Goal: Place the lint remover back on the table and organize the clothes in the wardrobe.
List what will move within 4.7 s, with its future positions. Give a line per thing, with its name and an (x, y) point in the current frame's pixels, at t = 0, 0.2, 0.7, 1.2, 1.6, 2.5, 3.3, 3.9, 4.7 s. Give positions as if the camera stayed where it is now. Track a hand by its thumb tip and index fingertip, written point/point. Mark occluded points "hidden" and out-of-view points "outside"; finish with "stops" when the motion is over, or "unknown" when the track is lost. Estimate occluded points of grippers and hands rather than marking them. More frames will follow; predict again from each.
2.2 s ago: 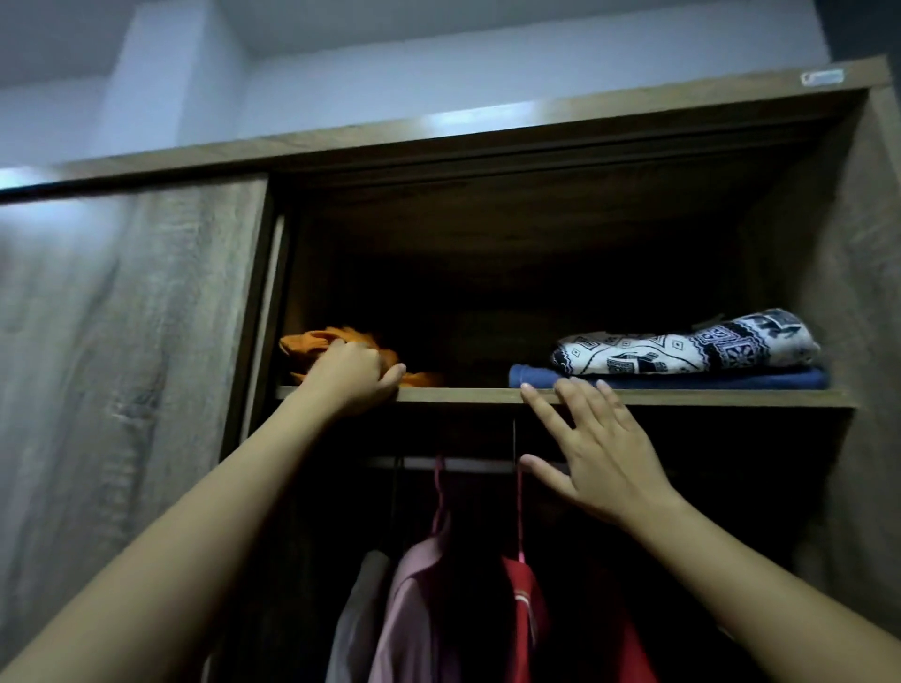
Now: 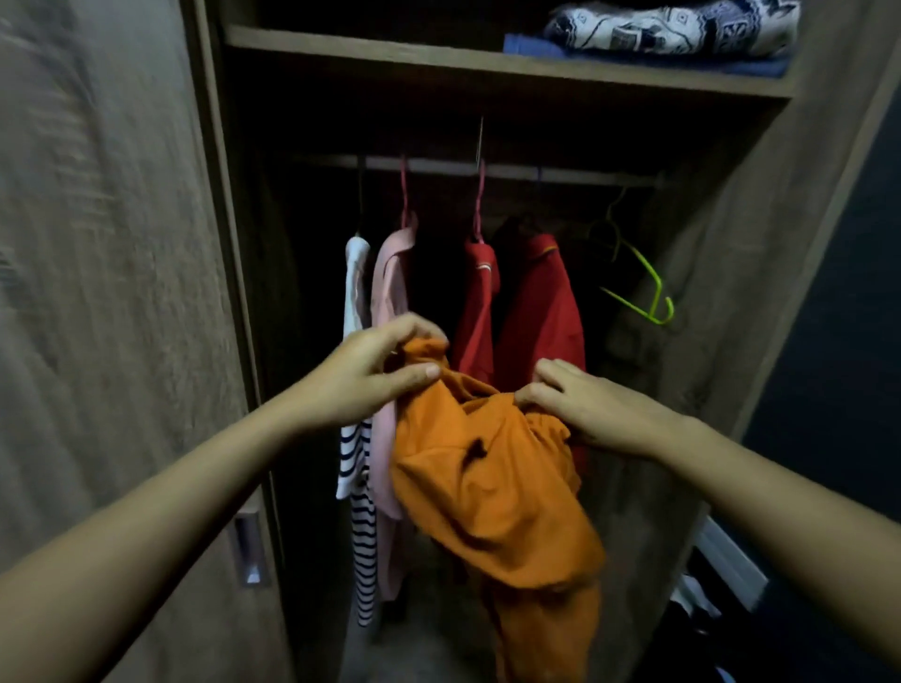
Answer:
orange T-shirt: (500, 493) (490, 477) (488, 561) (524, 538) (554, 545) (563, 561) (491, 551) (531, 588) (694, 621)
left hand: (438, 369)/(443, 343) (450, 332)/(442, 318) (542, 384)/(518, 378) (521, 371)/(518, 333) (538, 371)/(536, 378) (587, 322)/(562, 339) (454, 319)/(430, 353) (463, 375)/(454, 377) (609, 366)/(600, 346)
right hand: (541, 423)/(510, 401) (576, 454)/(527, 412) (553, 495)/(537, 431) (549, 407)/(529, 400) (575, 377)/(556, 396) (590, 413)/(567, 414) (665, 432)/(678, 446) (674, 429)/(635, 373) (740, 415)/(701, 377)

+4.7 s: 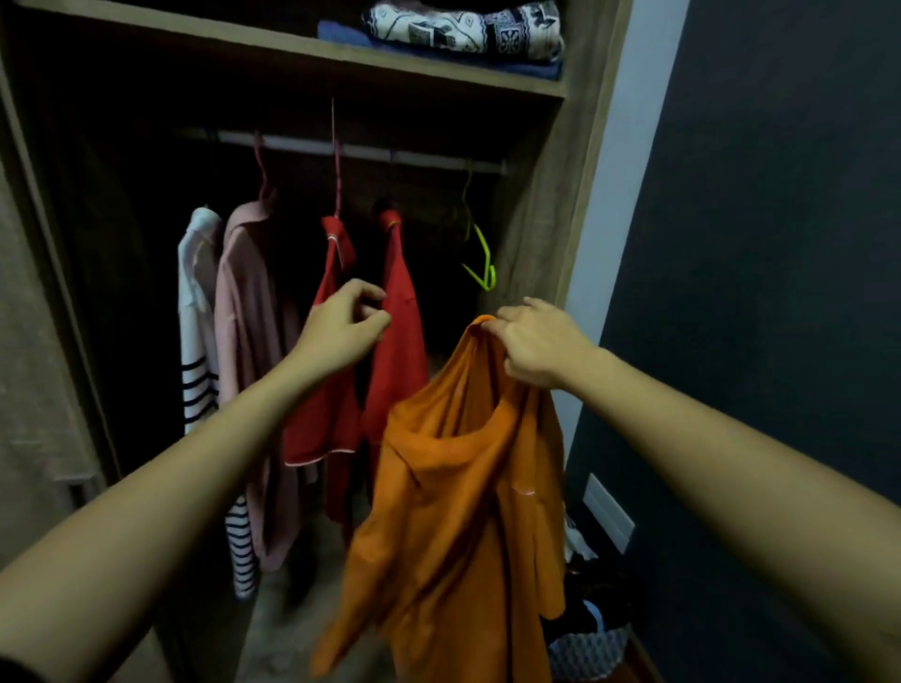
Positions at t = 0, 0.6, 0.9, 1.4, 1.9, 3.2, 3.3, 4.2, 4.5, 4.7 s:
orange T-shirt: (465, 521) (477, 412) (479, 404) (485, 410) (486, 423) (477, 481) (491, 471) (396, 540) (362, 520) (349, 517)
lime green plastic hanger: (479, 253) (477, 235) (479, 238) (479, 224) (382, 247) (396, 304) (393, 296) (432, 365) (405, 340) (404, 333)
left hand: (393, 315)/(394, 300) (477, 225)/(461, 225) (491, 227)/(474, 232) (496, 232)/(476, 216) (375, 254)/(370, 239) (408, 398)/(396, 370) (420, 437)/(391, 422) (336, 366)/(345, 305) (300, 332)/(307, 281) (284, 336)/(289, 340)
right hand: (506, 354)/(488, 328) (514, 313)/(519, 299) (512, 310)/(515, 292) (513, 311)/(513, 292) (508, 304)/(501, 286) (414, 253)/(421, 245) (416, 242)/(419, 233) (460, 336)/(456, 346) (488, 342)/(471, 351) (492, 328)/(472, 341)

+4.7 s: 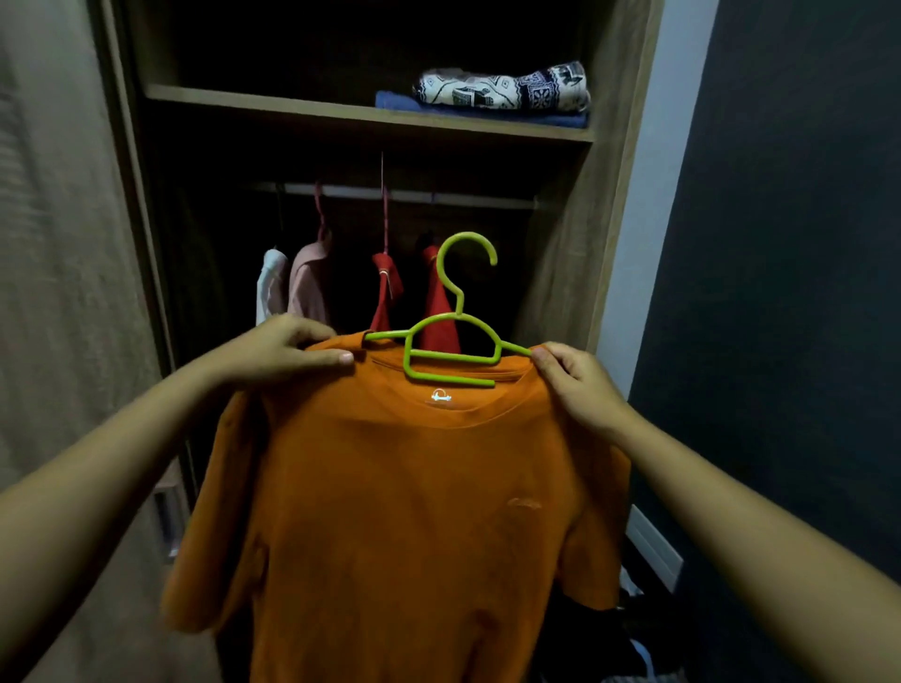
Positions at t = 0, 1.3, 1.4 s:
orange T-shirt: (408, 521) (515, 436) (516, 418)
lime green plastic hanger: (453, 355) (519, 301) (517, 291)
left hand: (353, 357)/(355, 362) (466, 298)/(438, 275) (461, 287)/(422, 260)
right hand: (534, 349)/(515, 362) (507, 288)/(496, 308) (497, 305)/(497, 312)

